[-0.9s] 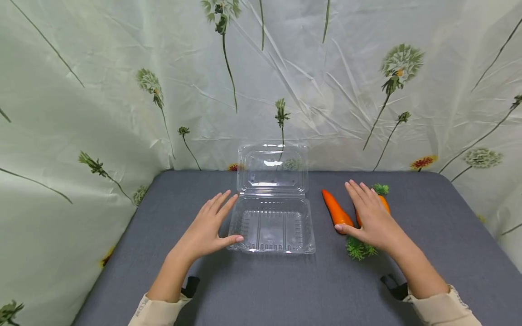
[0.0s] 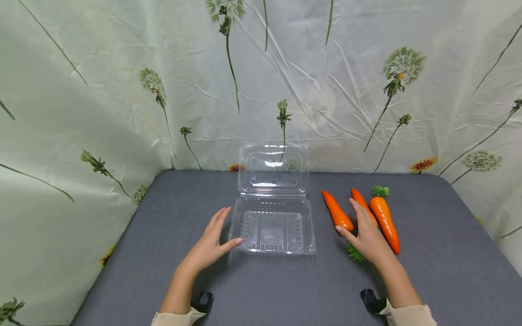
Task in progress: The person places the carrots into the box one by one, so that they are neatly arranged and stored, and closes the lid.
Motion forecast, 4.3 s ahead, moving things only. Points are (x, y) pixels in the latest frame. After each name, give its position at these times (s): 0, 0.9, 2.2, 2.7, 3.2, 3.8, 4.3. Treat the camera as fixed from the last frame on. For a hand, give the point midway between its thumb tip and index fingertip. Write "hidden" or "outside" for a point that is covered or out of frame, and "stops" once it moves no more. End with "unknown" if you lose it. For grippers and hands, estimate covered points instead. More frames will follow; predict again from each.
orange toy carrot with green leaves: (338, 213) (338, 213) (342, 204) (335, 200) (315, 201) (289, 206) (274, 210)
right hand: (343, 214) (341, 219) (351, 210) (346, 206) (331, 206) (305, 207) (288, 211)

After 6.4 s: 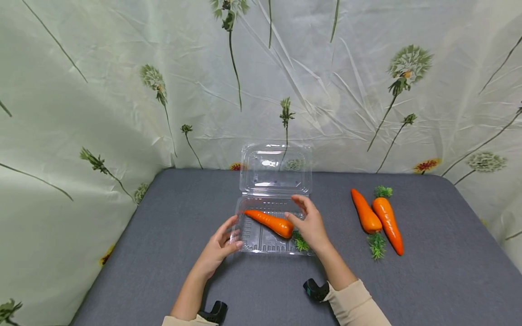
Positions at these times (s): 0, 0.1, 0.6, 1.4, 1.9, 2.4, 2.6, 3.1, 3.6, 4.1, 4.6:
orange toy carrot with green leaves: (366, 212) (366, 212) (366, 212) (366, 212) (366, 212) (366, 212) (363, 211) (363, 211) (360, 207) (346, 200) (332, 196)
right hand: (286, 206) (289, 204) (309, 201) (350, 207) (366, 211) (372, 216) (372, 219) (372, 222) (373, 219) (362, 213) (350, 211)

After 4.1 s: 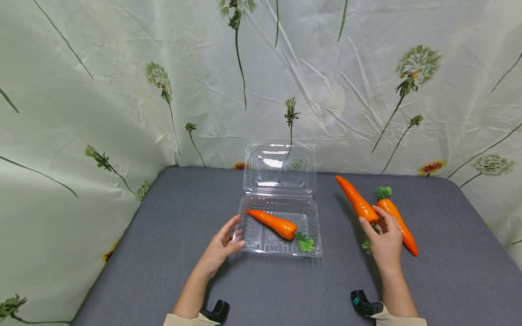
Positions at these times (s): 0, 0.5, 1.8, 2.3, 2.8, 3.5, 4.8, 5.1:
orange toy carrot with green leaves: (359, 202) (345, 199) (287, 205) (278, 204) (276, 215) (272, 228) (274, 232) (275, 233)
right hand: (366, 215) (355, 212) (299, 215) (288, 216) (288, 226) (284, 236) (285, 227) (292, 219)

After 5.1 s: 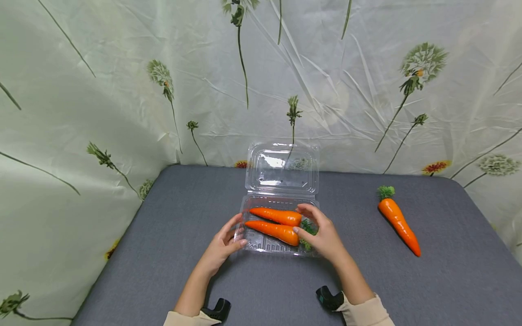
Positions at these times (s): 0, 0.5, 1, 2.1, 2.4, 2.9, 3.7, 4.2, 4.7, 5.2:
orange toy carrot with green leaves: (399, 225) (399, 225) (399, 225) (394, 217) (394, 221) (383, 224) (379, 226) (365, 224) (368, 228) (364, 223)
right hand: (294, 219) (326, 209) (363, 205) (397, 208) (397, 212) (388, 215) (383, 211) (381, 216) (376, 221) (377, 226)

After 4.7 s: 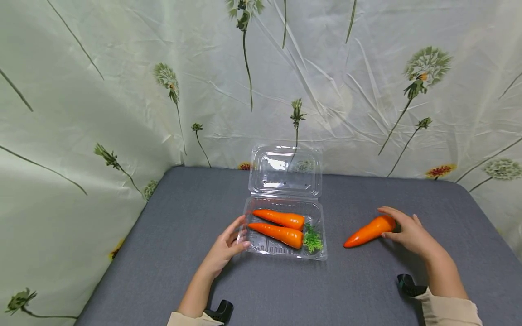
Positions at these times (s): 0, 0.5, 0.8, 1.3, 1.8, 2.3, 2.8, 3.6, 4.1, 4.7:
orange toy carrot with green leaves: (371, 231) (368, 226) (369, 220) (370, 212) (353, 201) (318, 198) (299, 195) (287, 214) (282, 220) (281, 219)
right hand: (380, 224) (380, 229) (384, 226) (384, 220) (365, 213) (331, 209) (308, 209) (299, 223) (293, 223) (301, 210)

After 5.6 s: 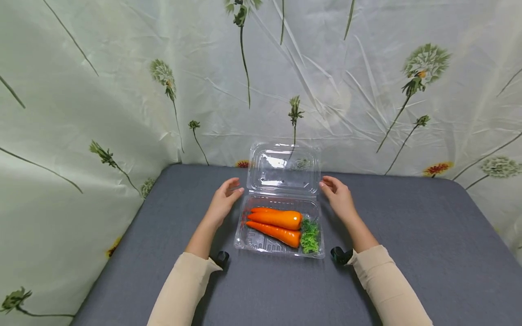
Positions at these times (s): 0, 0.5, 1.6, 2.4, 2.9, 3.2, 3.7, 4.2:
clear plastic hinged box lid: (284, 168) (284, 167) (283, 171) (285, 194) (283, 209) (283, 217) (282, 222) (282, 223)
left hand: (238, 185) (246, 178) (241, 172) (243, 193) (243, 218) (244, 229) stops
right hand: (320, 181) (316, 181) (329, 173) (324, 202) (322, 226) (320, 235) (320, 236) (319, 242)

